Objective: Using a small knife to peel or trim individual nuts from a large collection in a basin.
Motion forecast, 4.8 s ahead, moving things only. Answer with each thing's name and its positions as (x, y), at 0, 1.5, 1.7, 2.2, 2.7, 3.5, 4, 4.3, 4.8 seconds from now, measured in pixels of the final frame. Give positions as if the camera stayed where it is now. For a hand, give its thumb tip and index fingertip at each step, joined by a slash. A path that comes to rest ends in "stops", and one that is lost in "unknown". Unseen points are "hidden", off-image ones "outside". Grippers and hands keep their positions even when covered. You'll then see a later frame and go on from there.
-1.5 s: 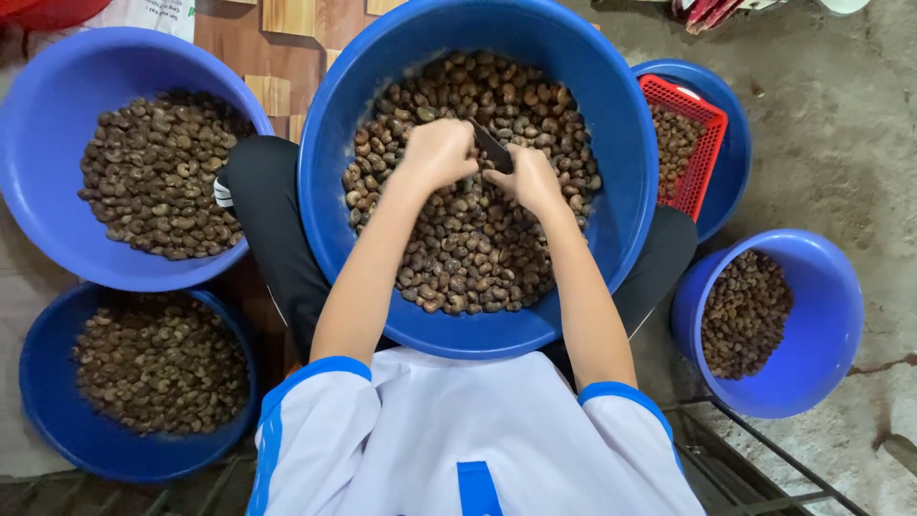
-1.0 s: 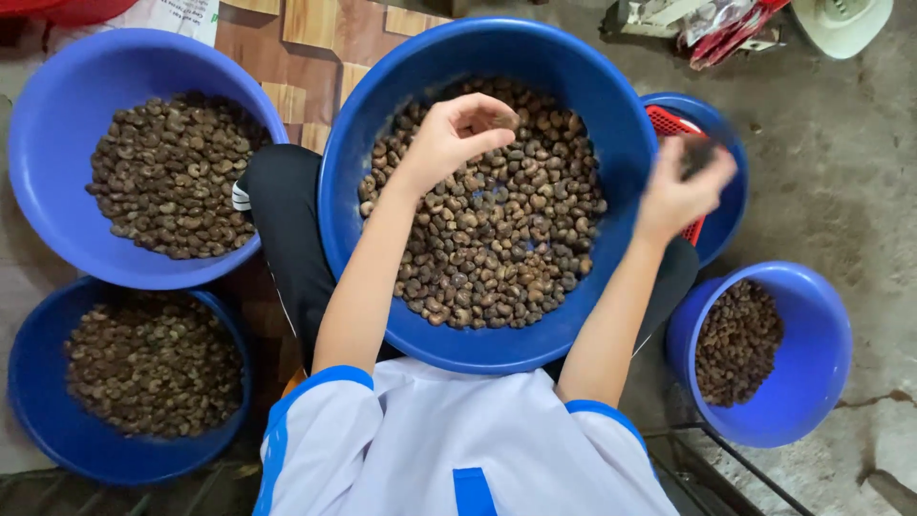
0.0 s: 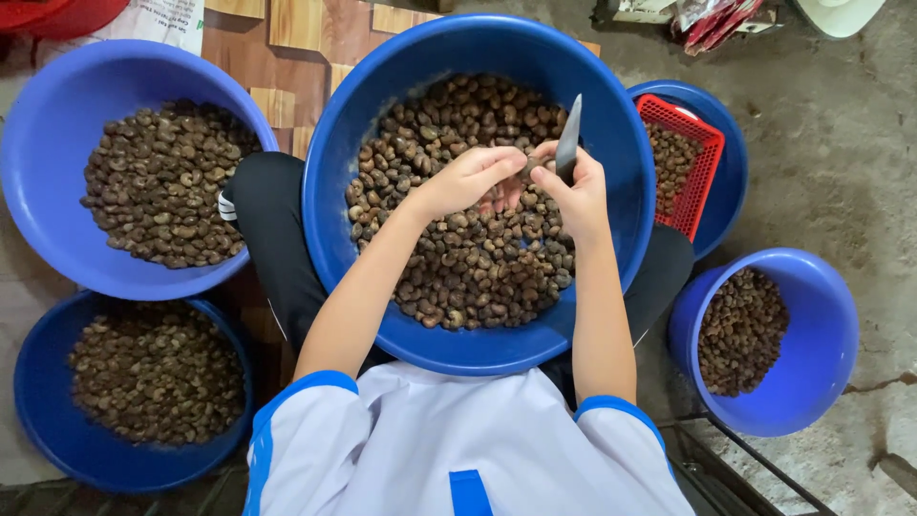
small dark knife: (569, 140) (542, 141) (534, 130) (546, 129) (569, 132) (541, 130) (536, 144) (537, 124) (737, 145)
brown cashew nut: (532, 163) (516, 148) (503, 129) (515, 138) (532, 155) (518, 162) (511, 154) (501, 141) (674, 120)
left hand: (513, 156)/(529, 181) (508, 156)/(515, 135) (503, 143)/(507, 121) (507, 150)/(514, 128) (520, 164)/(527, 143) (513, 169)/(516, 150) (515, 164)/(495, 159) (505, 147)/(493, 147) (453, 174)/(447, 171)
right hand: (530, 166)/(537, 155) (532, 155)/(528, 166) (540, 150)/(531, 165) (546, 146)/(559, 175) (541, 155)/(539, 148) (531, 156)/(524, 149) (540, 162)/(535, 176) (541, 140)/(544, 154) (703, 131)/(712, 128)

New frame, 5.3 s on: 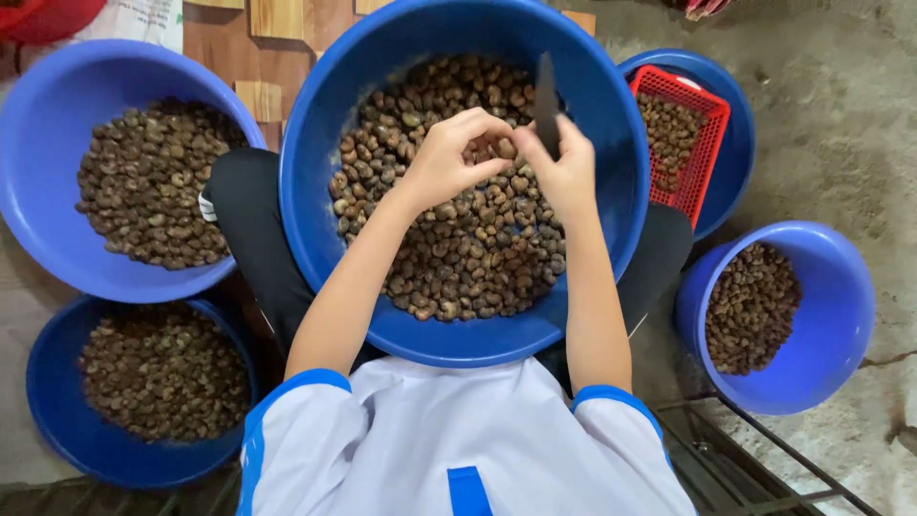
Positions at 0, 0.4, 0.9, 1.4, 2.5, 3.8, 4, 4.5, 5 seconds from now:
small dark knife: (546, 109) (543, 113) (524, 127) (555, 116) (510, 127) (513, 113) (514, 107) (501, 127) (509, 119)
brown cashew nut: (506, 146) (505, 121) (497, 119) (525, 136) (483, 97) (474, 96) (477, 97) (479, 99) (482, 109)
left hand: (508, 156)/(516, 134) (505, 133)/(516, 125) (496, 131)/(500, 138) (513, 147)/(520, 122) (479, 117)/(474, 85) (475, 107)/(475, 86) (476, 108)/(473, 89) (476, 118)/(469, 96) (476, 127)/(474, 105)

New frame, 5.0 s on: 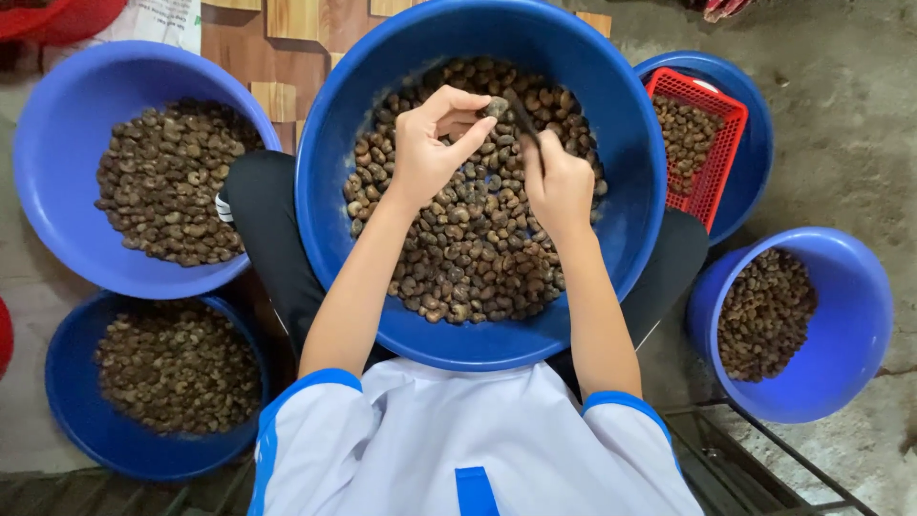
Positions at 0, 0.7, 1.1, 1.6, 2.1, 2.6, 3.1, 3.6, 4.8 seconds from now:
small dark knife: (523, 118) (563, 110) (549, 115) (524, 137) (523, 133) (546, 113) (562, 124) (531, 132) (760, 99)
brown cashew nut: (496, 107) (530, 141) (521, 138) (506, 133) (505, 132) (520, 147) (533, 152) (506, 127) hidden
left hand: (490, 125)/(488, 104) (523, 157)/(520, 127) (523, 154)/(528, 131) (512, 145)/(508, 149) (515, 142)/(501, 149) (528, 163)/(517, 138) (526, 156)/(515, 190) (512, 138)/(496, 161) (569, 285)/(583, 264)
right hand: (529, 144)/(527, 141) (537, 142)/(531, 136) (541, 142)/(521, 151) (531, 142)/(526, 160) (528, 139)/(531, 158) (542, 128)/(533, 149) (553, 148)/(538, 150) (540, 143)/(529, 168) (729, 100)/(732, 96)

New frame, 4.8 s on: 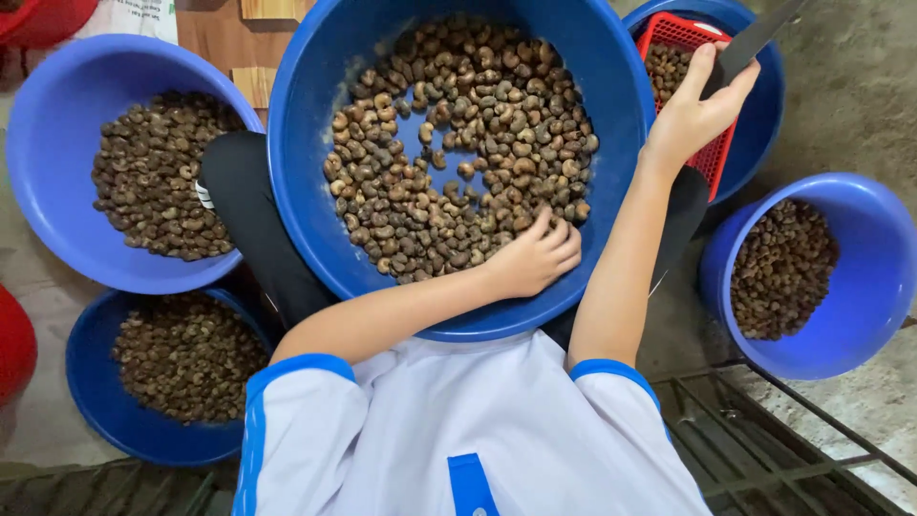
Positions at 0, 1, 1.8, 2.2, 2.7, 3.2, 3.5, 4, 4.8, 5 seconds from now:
small dark knife: (748, 46) (686, 39) (540, 78) (549, 56) (517, 85) (506, 80) (516, 87) (541, 72) (496, 86) (527, 64)
brown cashew nut: hidden hidden (500, 110) (517, 90) (488, 82) (475, 66) (476, 80) (505, 104) (468, 90) (487, 114)
left hand: (558, 261)/(573, 238) (526, 195)/(530, 187) (511, 124)/(515, 105) (516, 105)/(525, 81) (489, 92)/(492, 97) (472, 77)/(485, 83) (475, 93)/(476, 89) (498, 114)/(499, 90) (469, 100)/(468, 78) (489, 123)/(488, 104)
right hand: (713, 50)/(717, 46) (668, 39)/(673, 35) (516, 101)/(524, 98) (533, 90)/(529, 85) (520, 102)/(536, 107) (514, 97)/(531, 111) (519, 98)/(537, 115) (518, 95)/(513, 107) (506, 106)/(524, 131) (528, 92)/(513, 104)

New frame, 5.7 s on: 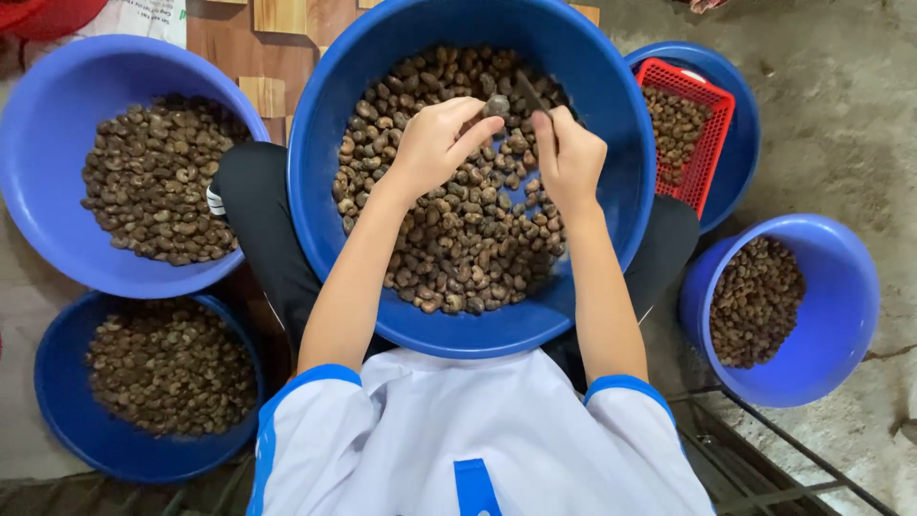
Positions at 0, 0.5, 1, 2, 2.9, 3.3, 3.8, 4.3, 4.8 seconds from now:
small dark knife: (533, 97) (604, 89) (640, 82) (521, 107) (521, 120) (525, 105) (545, 128) (511, 118) (522, 102)
brown cashew nut: hidden hidden hidden (495, 106) (495, 110) (490, 109) (519, 135) (499, 102) (501, 104)
left hand: (495, 116)/(491, 133) (522, 139)/(516, 132) (511, 180)/(513, 175) (499, 115)/(501, 115) (489, 114)/(490, 127) (485, 113)/(486, 123) (502, 127)/(519, 151) (484, 103)/(495, 125) (486, 106)/(502, 124)
right hand: (539, 110)/(542, 142) (572, 98)/(574, 102) (616, 86)/(631, 81) (524, 114)/(545, 147) (523, 125)/(539, 140) (530, 114)/(544, 140) (511, 146)/(518, 124) (523, 126)/(522, 128) (532, 115)/(527, 132)

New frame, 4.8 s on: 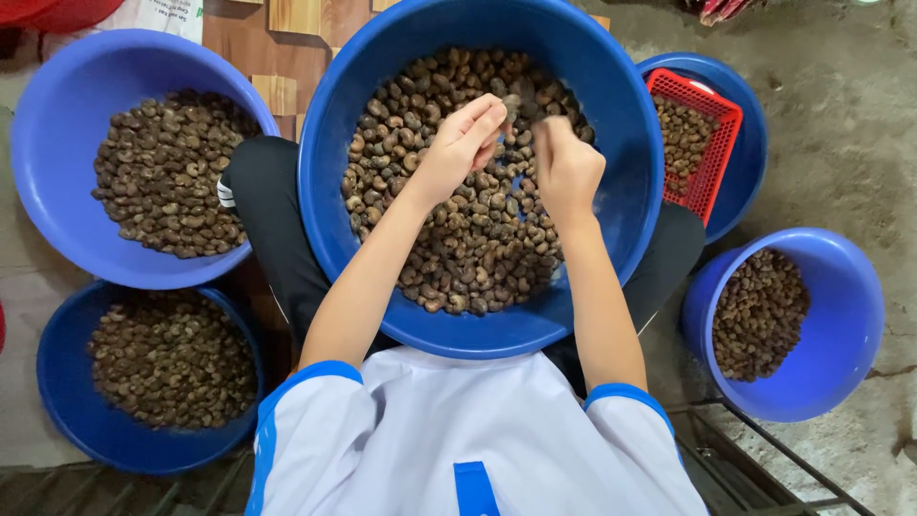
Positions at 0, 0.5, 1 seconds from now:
small dark knife: (532, 106) (535, 95) (552, 115)
brown cashew nut: (510, 107) (508, 103) (523, 132)
left hand: (496, 109)/(510, 127) (496, 110)/(504, 132) (514, 137)/(511, 141)
right hand: (541, 119)/(535, 136) (542, 118)/(542, 128) (530, 135)/(524, 135)

